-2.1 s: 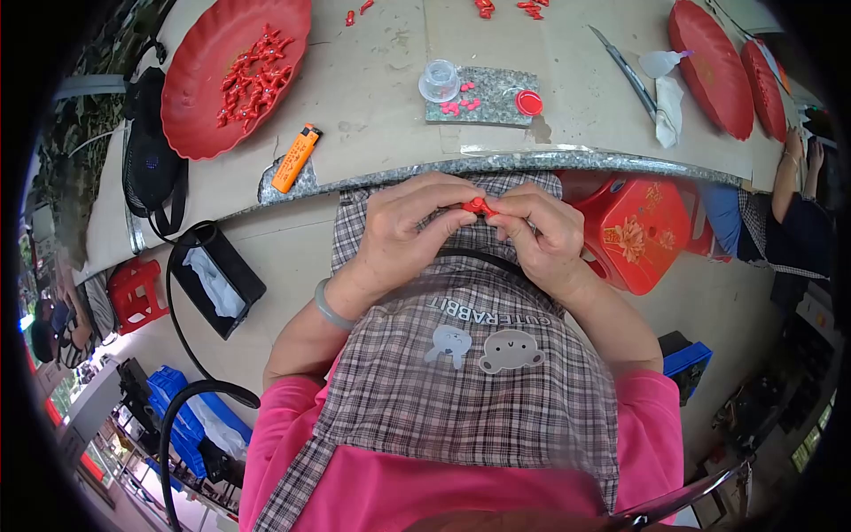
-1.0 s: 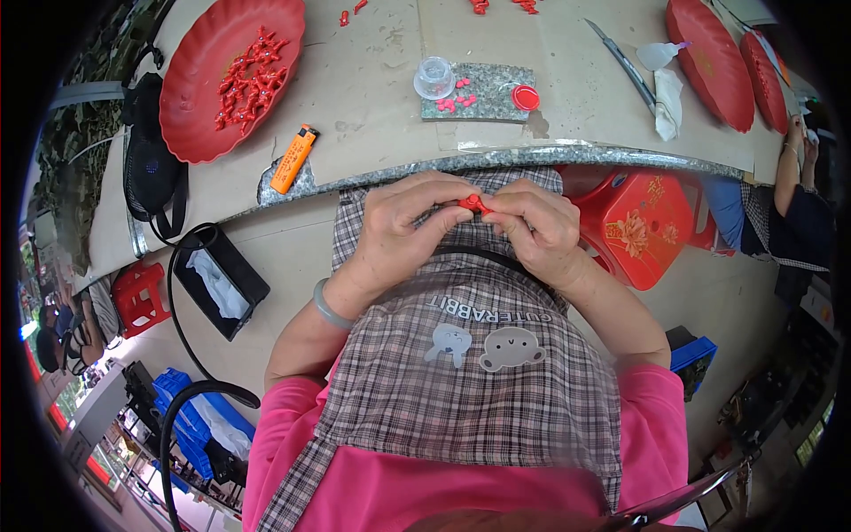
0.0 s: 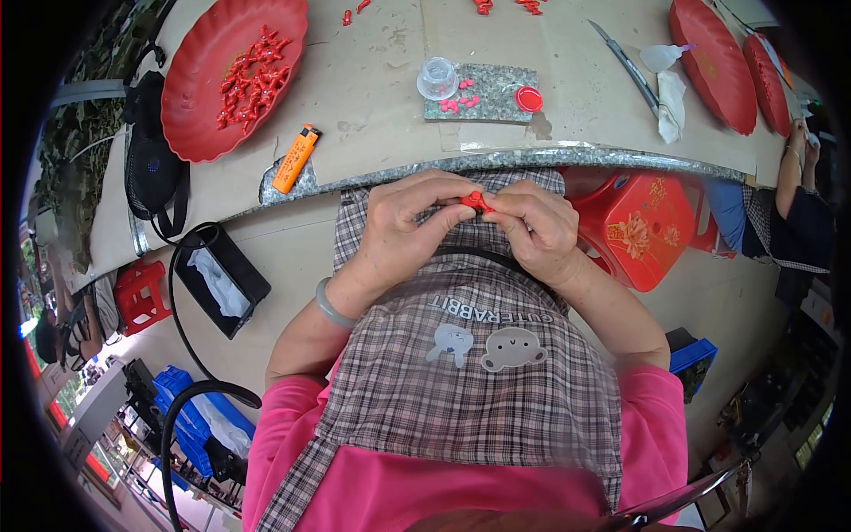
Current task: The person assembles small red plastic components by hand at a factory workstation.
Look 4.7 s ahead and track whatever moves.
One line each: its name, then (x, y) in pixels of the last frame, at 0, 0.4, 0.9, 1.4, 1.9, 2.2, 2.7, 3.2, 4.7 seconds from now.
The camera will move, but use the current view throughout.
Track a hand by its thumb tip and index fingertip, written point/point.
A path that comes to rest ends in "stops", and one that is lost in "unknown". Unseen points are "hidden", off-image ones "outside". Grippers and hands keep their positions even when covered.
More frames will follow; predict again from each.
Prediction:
red plastic figurine body: (475, 201) (474, 202) (473, 201) (476, 198) (479, 189) (480, 197) (488, 229) (464, 199) (483, 176)
crumpled white tissue: (670, 105) (670, 105) (670, 105) (670, 105) (670, 105) (670, 105) (670, 105) (670, 105) (516, 145)
left hand: (468, 209)/(473, 190) (469, 213)/(474, 192) (468, 211)/(472, 192) (470, 210)/(474, 190) (473, 202)/(479, 180) (471, 206)/(480, 183) (477, 244)/(490, 216) (458, 212)/(465, 183) (476, 189)/(477, 160)

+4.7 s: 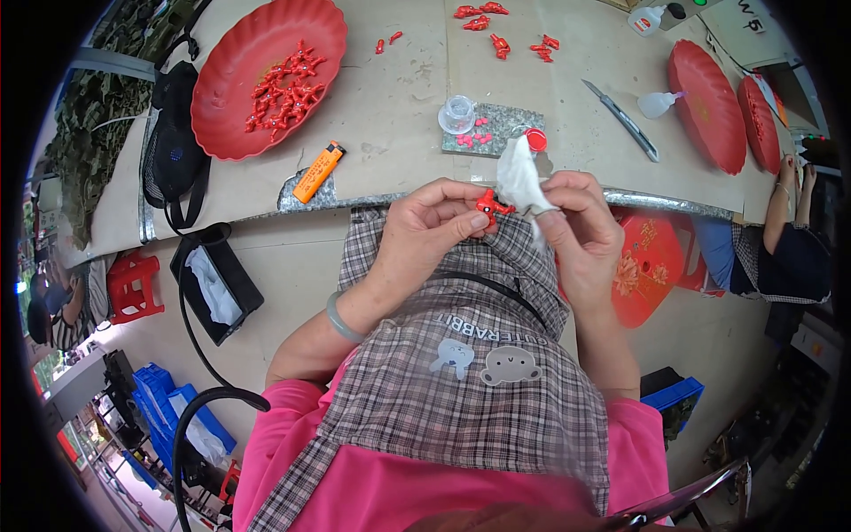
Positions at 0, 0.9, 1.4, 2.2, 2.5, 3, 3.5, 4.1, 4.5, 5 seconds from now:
red plastic figurine body: (489, 206) (488, 208) (485, 204) (494, 215) (494, 214) (498, 215) (498, 229) (495, 238) stops
crumpled white tissue: (521, 180) (492, 183) (492, 182) (516, 188) (669, 140) (665, 148) stops
left hand: (482, 216)/(485, 191) (486, 221)/(484, 199) (485, 218)/(483, 197) (487, 225)/(491, 202) (485, 226)/(486, 202) (491, 227)/(493, 206) (492, 242)/(496, 223) (486, 246)/(490, 228) stops
right hand: (537, 212)/(543, 197) (499, 208)/(511, 182) (507, 198)/(513, 173) (531, 199)/(538, 177) (673, 160)/(683, 141) (516, 236)/(520, 210) (509, 243)/(516, 228) (502, 248)/(508, 237) (502, 245)/(506, 239) (496, 250)/(506, 241)

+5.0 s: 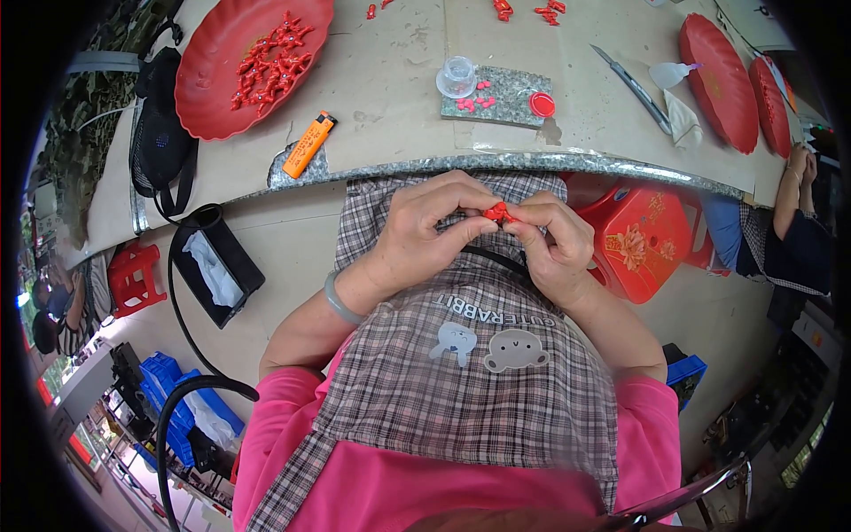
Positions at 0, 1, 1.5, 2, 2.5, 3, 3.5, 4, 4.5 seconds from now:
red plastic figurine body: (497, 213) (498, 213) (497, 214) (497, 211) (490, 189) (482, 182) (478, 187) (449, 181) (431, 184)
left hand: (492, 224)/(493, 204) (492, 224)/(492, 206) (492, 224)/(493, 206) (491, 222)/(494, 203) (485, 199)/(487, 182) (462, 177)/(489, 170) (459, 176)/(497, 174) (436, 184)/(447, 166) (432, 201)/(448, 167)
right hand: (502, 222)/(512, 212) (502, 222)/(512, 212) (502, 223)/(512, 212) (503, 220)/(513, 211) (502, 200)/(509, 190) (521, 186)/(521, 171) (516, 194)/(515, 182) (506, 47)/(496, 33) (402, 6)/(390, 2)

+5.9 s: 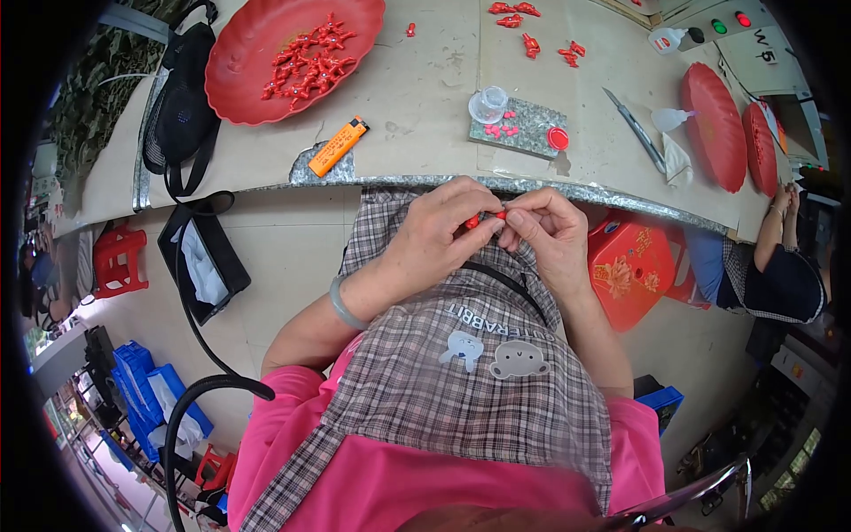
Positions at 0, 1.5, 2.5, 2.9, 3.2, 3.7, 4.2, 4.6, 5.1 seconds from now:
red plastic figurine body: (473, 221) (497, 212) (499, 215) (497, 215) (497, 216) (496, 217) (494, 210) stops
small red plastic limb: (501, 215) (570, 146) (569, 145) (562, 141) (559, 141) (562, 141) (569, 148) (573, 158) (524, 213)
left hand: (496, 225)/(496, 207) (493, 220)/(504, 201) (495, 220)/(500, 211) (493, 220)/(499, 211) (492, 219)/(498, 211) (492, 220)/(497, 212) (490, 215)/(500, 202) stops
right hand: (509, 214)/(510, 209) (576, 150)/(574, 138) (578, 149)/(576, 140) (578, 146)/(571, 136) (575, 145)/(569, 137) (576, 145)/(573, 138) (578, 150)/(578, 142) (579, 161)/(576, 156) (532, 210)/(534, 209)

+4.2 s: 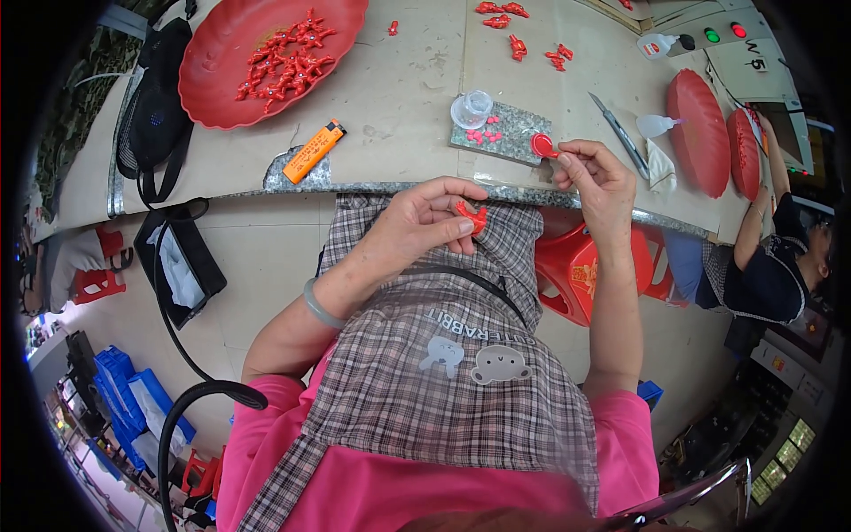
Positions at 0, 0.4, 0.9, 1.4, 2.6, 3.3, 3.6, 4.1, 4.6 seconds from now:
red plastic figurine body: (475, 218) (474, 215) (479, 219) (485, 225) (495, 256) (482, 233) (480, 235) (476, 243) (475, 245)
small red plastic limb: (553, 154) (556, 166) (506, 223) (500, 229) (508, 264) (500, 243) (497, 243) (492, 248) (489, 253)
left hand: (471, 223)/(481, 210) (468, 215)/(478, 206) (473, 221)/(484, 208) (480, 232)/(489, 215) (488, 264)/(500, 250) (474, 243)/(483, 226) (472, 244)/(481, 226) (468, 248)/(478, 233) (469, 253)/(475, 239)
right hand: (562, 156)/(562, 147) (563, 168)/(559, 163) (514, 220)/(516, 218) (507, 226)/(508, 226) (490, 280)/(508, 257) (493, 253)/(504, 229) (493, 247)/(505, 233) (488, 246)/(496, 239) (480, 255)/(494, 243)

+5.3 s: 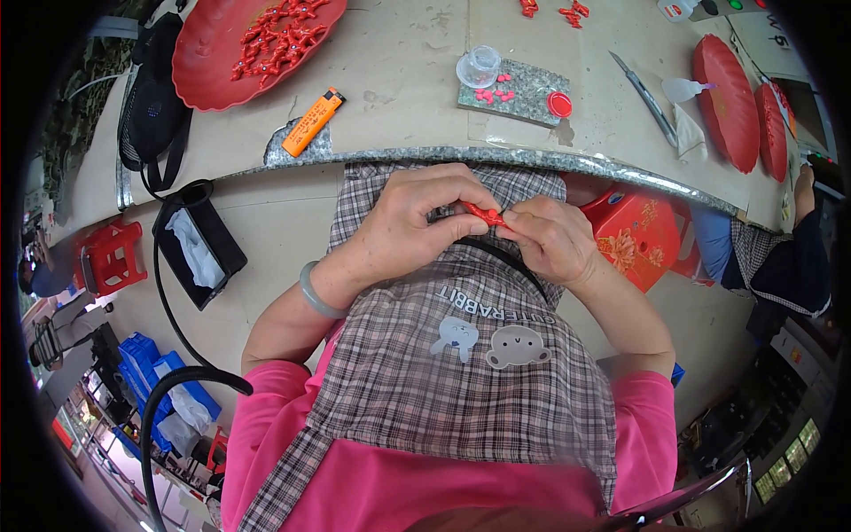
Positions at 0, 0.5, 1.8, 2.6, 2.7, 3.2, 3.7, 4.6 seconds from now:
red plastic figurine body: (488, 215) (485, 218) (487, 222) (487, 212) (493, 212) (475, 215) (467, 221) (483, 207)
small red plastic limb: (504, 223) (499, 227) (500, 229) (500, 218) (506, 219) (484, 221) (477, 227) (501, 205)
right hand: (494, 226)/(508, 215) (491, 230)/(505, 221) (494, 236)/(509, 223) (490, 222)/(503, 210) (494, 222)/(507, 211) (484, 231)/(499, 224) (482, 242)/(497, 231) (498, 211)/(509, 198)

